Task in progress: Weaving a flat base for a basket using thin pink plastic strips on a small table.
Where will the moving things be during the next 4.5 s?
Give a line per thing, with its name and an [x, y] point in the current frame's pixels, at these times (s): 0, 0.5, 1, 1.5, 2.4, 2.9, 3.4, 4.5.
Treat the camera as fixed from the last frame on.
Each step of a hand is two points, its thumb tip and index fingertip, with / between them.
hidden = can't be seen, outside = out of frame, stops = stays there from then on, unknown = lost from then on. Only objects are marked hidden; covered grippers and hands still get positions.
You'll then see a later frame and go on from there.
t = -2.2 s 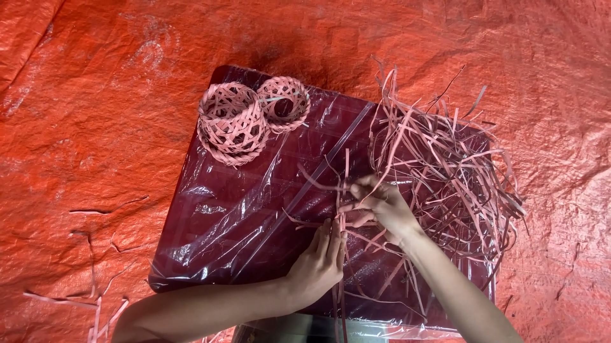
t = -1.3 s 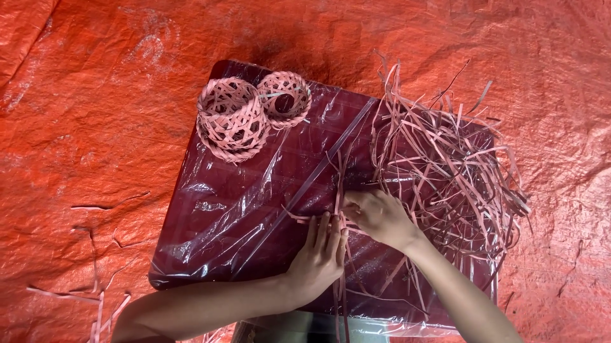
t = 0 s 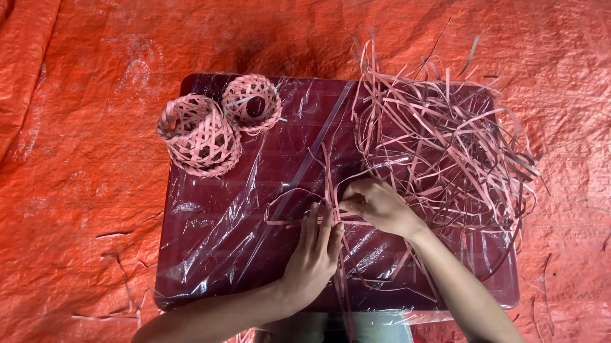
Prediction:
thin pink plastic strip: [346, 181] [346, 182] [347, 196] [349, 195] [342, 188] [342, 188] [344, 189] [343, 180]
left hand: [328, 246]/[341, 224] [328, 243]/[347, 222] [324, 249]/[343, 223] [326, 249]/[343, 222] [321, 233]/[345, 224] [326, 244]/[344, 222] [339, 245]/[346, 216] [340, 240]/[336, 214]
right hand: [346, 204]/[345, 208] [345, 209]/[339, 203] [349, 207]/[343, 203] [358, 203]/[350, 195] [351, 212]/[342, 197] [354, 210]/[341, 200] [355, 209]/[342, 204] [358, 218]/[341, 206]

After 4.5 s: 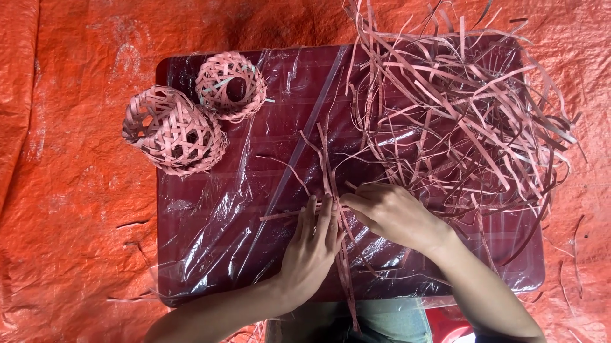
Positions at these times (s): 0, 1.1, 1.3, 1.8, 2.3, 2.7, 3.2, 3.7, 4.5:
thin pink plastic strip: hidden hidden [470, 111] [524, 116] [548, 118] [523, 114] [492, 135] [412, 181] [541, 220]
pile of loose pink strips: [456, 112] [448, 109] [447, 111] [434, 109] [435, 109] [437, 110] [445, 112] [454, 110] [454, 110]
left hand: [342, 229]/[335, 205] [331, 237]/[336, 204] [336, 233]/[336, 204] [328, 232]/[335, 205] [324, 233]/[335, 207] [324, 233]/[335, 206] [330, 235]/[337, 205] [332, 235]/[338, 206] [327, 237]/[336, 208]
right hand: [359, 207]/[340, 196] [499, 116]/[504, 120] [462, 109]/[477, 113] [526, 122]/[537, 120] [539, 123]/[538, 124] [528, 114]/[531, 112] [476, 133]/[507, 124] [408, 185]/[410, 176] [588, 195]/outside

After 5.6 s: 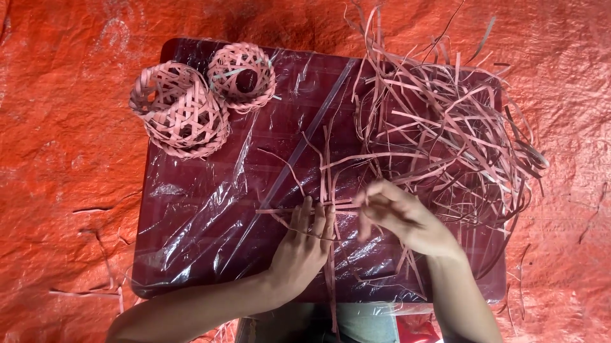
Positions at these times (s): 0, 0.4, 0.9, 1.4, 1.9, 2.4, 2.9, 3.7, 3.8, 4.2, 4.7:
thin pink plastic strip: [361, 224] [342, 238] [339, 238] [368, 186] [349, 195] [341, 199] [336, 202] [332, 209] stops
left hand: [318, 236]/[331, 211] [316, 234]/[332, 209] [326, 232]/[331, 211] [321, 232]/[328, 209] [325, 233]/[330, 207] [330, 234]/[330, 217] [335, 231]/[331, 211] [308, 221]/[329, 208] [309, 221]/[328, 209] [318, 218]/[323, 212] [328, 234]/[329, 208]
right hand: [378, 214]/[358, 202] [362, 192]/[390, 151] [351, 233]/[337, 231] [376, 198]/[355, 191] [359, 207]/[345, 196] [361, 212]/[344, 196] [361, 215]/[342, 198] [361, 216]/[343, 205] stops

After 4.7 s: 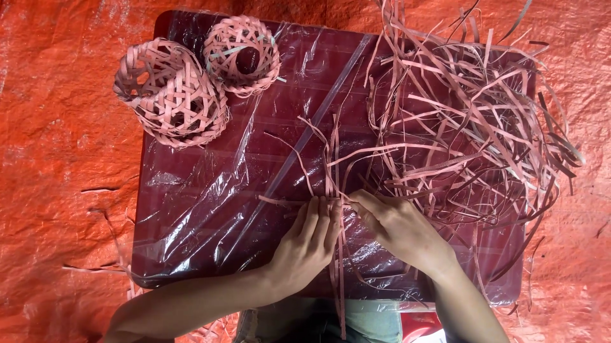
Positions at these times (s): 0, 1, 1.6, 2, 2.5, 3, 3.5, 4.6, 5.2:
right hand: [372, 216]/[349, 202] [361, 213]/[349, 205] [357, 204]/[346, 192] [357, 199]/[341, 193] [355, 199]/[344, 197] [354, 160]/[336, 155] [347, 154]/[335, 154] [359, 155]/[352, 154] [335, 172]/[324, 171]

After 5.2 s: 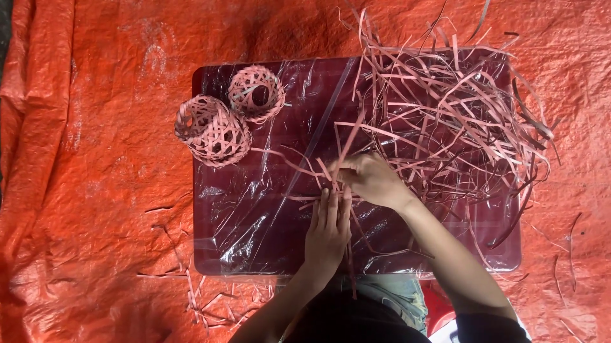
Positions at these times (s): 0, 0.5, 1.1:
right hand: [335, 171]/[329, 171] [354, 171]/[358, 179] [352, 180]/[358, 186]

